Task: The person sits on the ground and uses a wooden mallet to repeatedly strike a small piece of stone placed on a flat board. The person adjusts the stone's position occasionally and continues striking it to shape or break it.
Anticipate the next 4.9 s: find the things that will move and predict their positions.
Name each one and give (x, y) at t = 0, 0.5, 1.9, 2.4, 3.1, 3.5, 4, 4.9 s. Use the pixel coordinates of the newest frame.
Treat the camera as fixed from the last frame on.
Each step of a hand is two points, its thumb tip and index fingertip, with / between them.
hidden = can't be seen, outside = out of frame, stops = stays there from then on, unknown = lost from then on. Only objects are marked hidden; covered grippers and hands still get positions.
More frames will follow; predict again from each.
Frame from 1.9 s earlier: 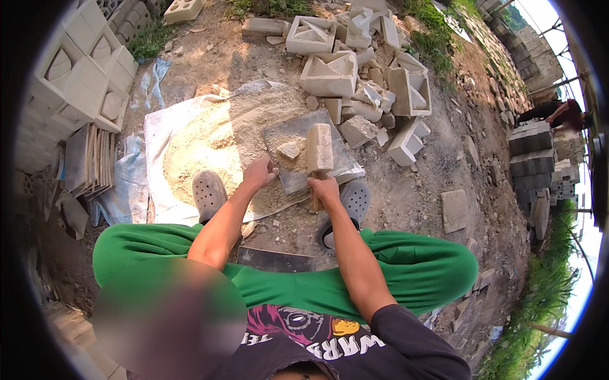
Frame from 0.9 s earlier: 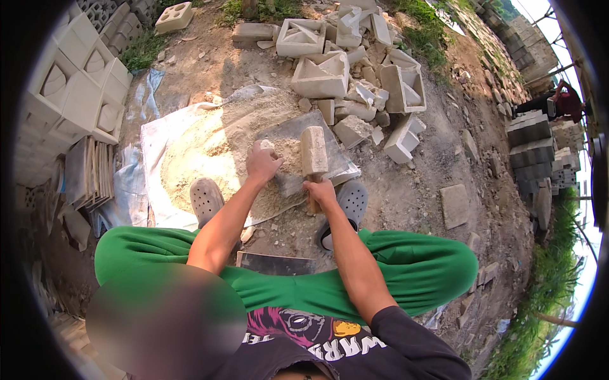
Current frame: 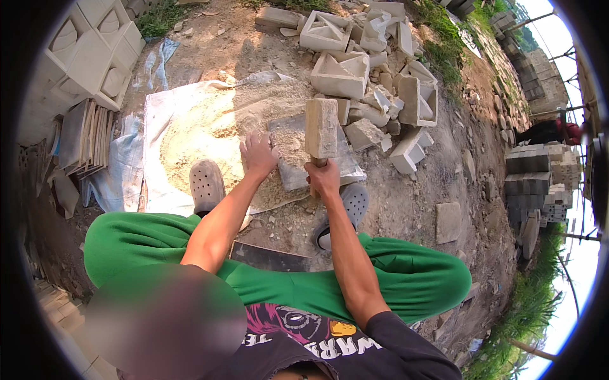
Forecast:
wooden mallet: (321, 130) (312, 127) (311, 139) (328, 134) (306, 141) (297, 145) (287, 145) (295, 137)
left hand: (275, 149)/(268, 134) (268, 155)/(261, 140) (282, 167)/(279, 148) (295, 169)/(292, 152) (282, 173)/(279, 174) (277, 176)/(283, 186) (284, 181)/(290, 191) (290, 187)/(287, 188)
right hand: (308, 165)/(312, 166) (304, 164)/(309, 165) (308, 172)/(315, 174) (314, 168)/(318, 171) (303, 176)/(312, 177) (296, 178)/(305, 177) (294, 179)/(301, 175) (294, 172)/(307, 171)

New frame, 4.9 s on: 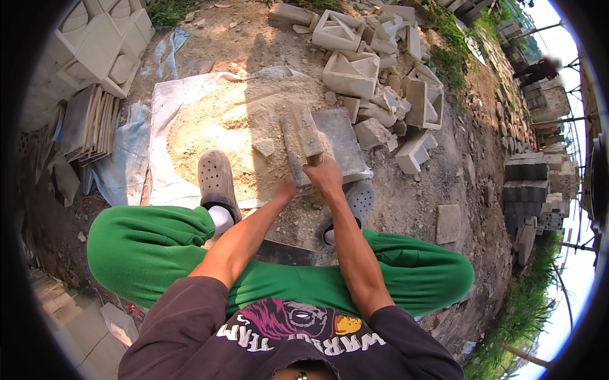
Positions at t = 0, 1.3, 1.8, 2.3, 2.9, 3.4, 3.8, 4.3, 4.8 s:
wooden mallet: (306, 132) (370, 151) (352, 151) (368, 156) (365, 154) (345, 157) (353, 160) (342, 167) (340, 167)
small pale stone piece: (264, 146) (264, 146) (264, 146) (264, 146) (264, 146) (264, 146) (264, 146) (265, 146) (290, 147)
flat gray square board: (325, 146) (322, 130) (314, 127) (320, 124) (314, 120) (311, 117) (314, 131) (316, 143) (316, 143)
left hand: (297, 182)/(294, 183) (305, 135)/(308, 140) (299, 135)/(307, 141) (300, 130)/(307, 134) (292, 121)/(296, 126) (284, 118)/(285, 122) (293, 141)/(293, 142) (268, 153)/(260, 136) (285, 156)/(293, 138)
right hand: (304, 167)/(317, 167) (362, 190)/(370, 193) (336, 184)/(340, 183) (339, 184)/(341, 185) (340, 180)/(342, 180) (326, 184)/(333, 171) (339, 187)/(345, 186) (325, 195)/(330, 197) (322, 195)/(324, 196)

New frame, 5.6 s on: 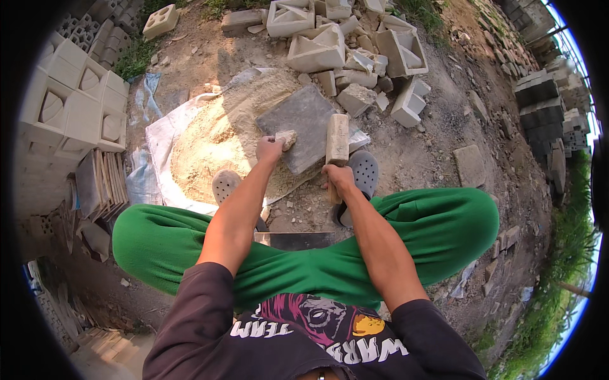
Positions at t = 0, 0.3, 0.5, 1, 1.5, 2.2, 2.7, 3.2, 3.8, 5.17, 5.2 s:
wooden mallet: (337, 140) (335, 128) (321, 99) (309, 120) (300, 123) (298, 117) (296, 121) (306, 124) (310, 123) (302, 129) (301, 133)
right hand: (324, 169)/(329, 173) (322, 155)/(330, 162) (310, 132)/(319, 136) (313, 153)/(318, 157) (304, 154)/(312, 156) (304, 150)/(310, 148) (305, 152)/(314, 154) (314, 155)/(321, 157) (313, 155)/(317, 156) (304, 156)/(310, 155) (306, 161)/(313, 160)

